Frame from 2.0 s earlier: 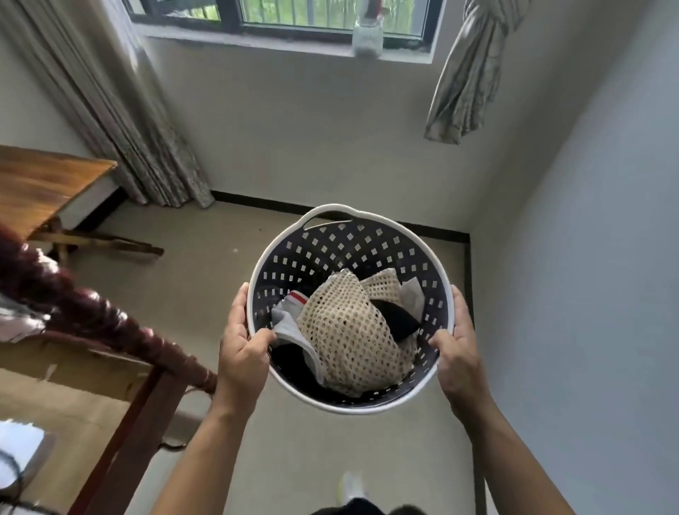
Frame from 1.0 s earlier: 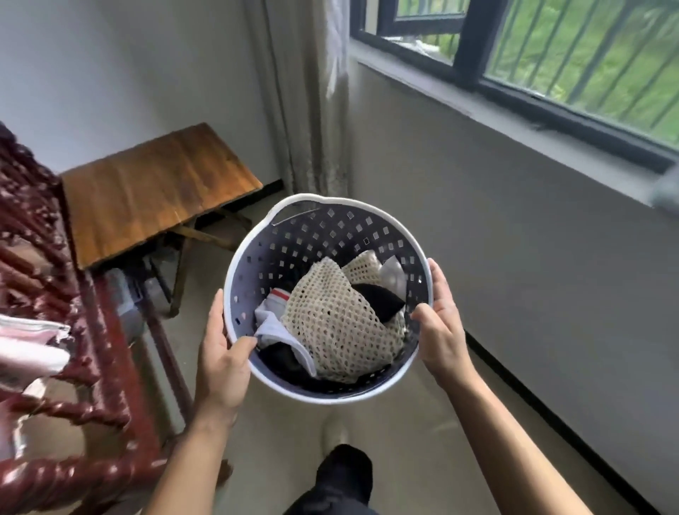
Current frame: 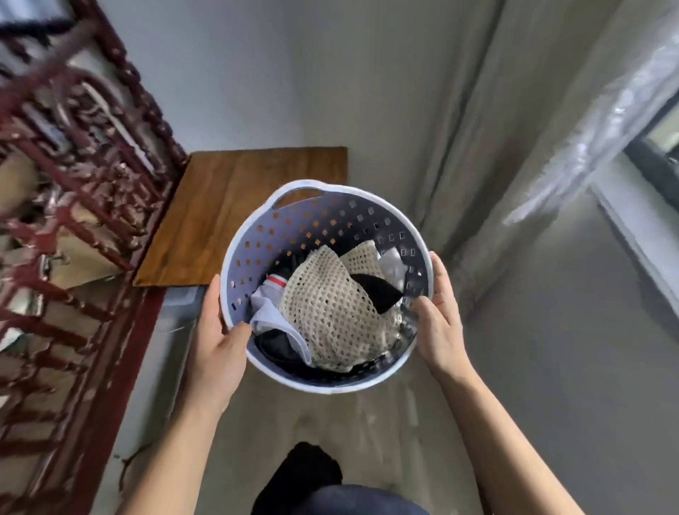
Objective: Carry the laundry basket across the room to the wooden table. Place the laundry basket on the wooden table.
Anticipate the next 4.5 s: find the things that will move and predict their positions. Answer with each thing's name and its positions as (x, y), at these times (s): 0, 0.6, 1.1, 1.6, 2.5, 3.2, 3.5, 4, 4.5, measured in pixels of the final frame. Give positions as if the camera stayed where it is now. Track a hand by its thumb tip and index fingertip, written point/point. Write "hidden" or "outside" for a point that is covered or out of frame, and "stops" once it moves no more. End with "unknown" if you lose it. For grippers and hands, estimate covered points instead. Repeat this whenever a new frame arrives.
perforated laundry basket with clothes: (327, 287) (268, 162) (274, 147) (256, 153) (249, 151) (217, 121) (203, 121) (194, 125) (185, 124)
left hand: (241, 326)/(230, 269) (204, 186)/(193, 154) (223, 160)/(216, 140) (213, 154)/(215, 142) (226, 178)/(227, 178) (198, 141)/(179, 145) (178, 149)/(165, 142) (162, 151)/(152, 146) (176, 149)/(147, 147)
right hand: (412, 307)/(412, 250) (325, 178)/(323, 148) (318, 154)/(322, 134) (284, 170)/(307, 161) (290, 137)/(290, 136) (244, 121)/(270, 120) (222, 119)/(243, 124) (205, 126)/(230, 135) (211, 130)/(223, 133)

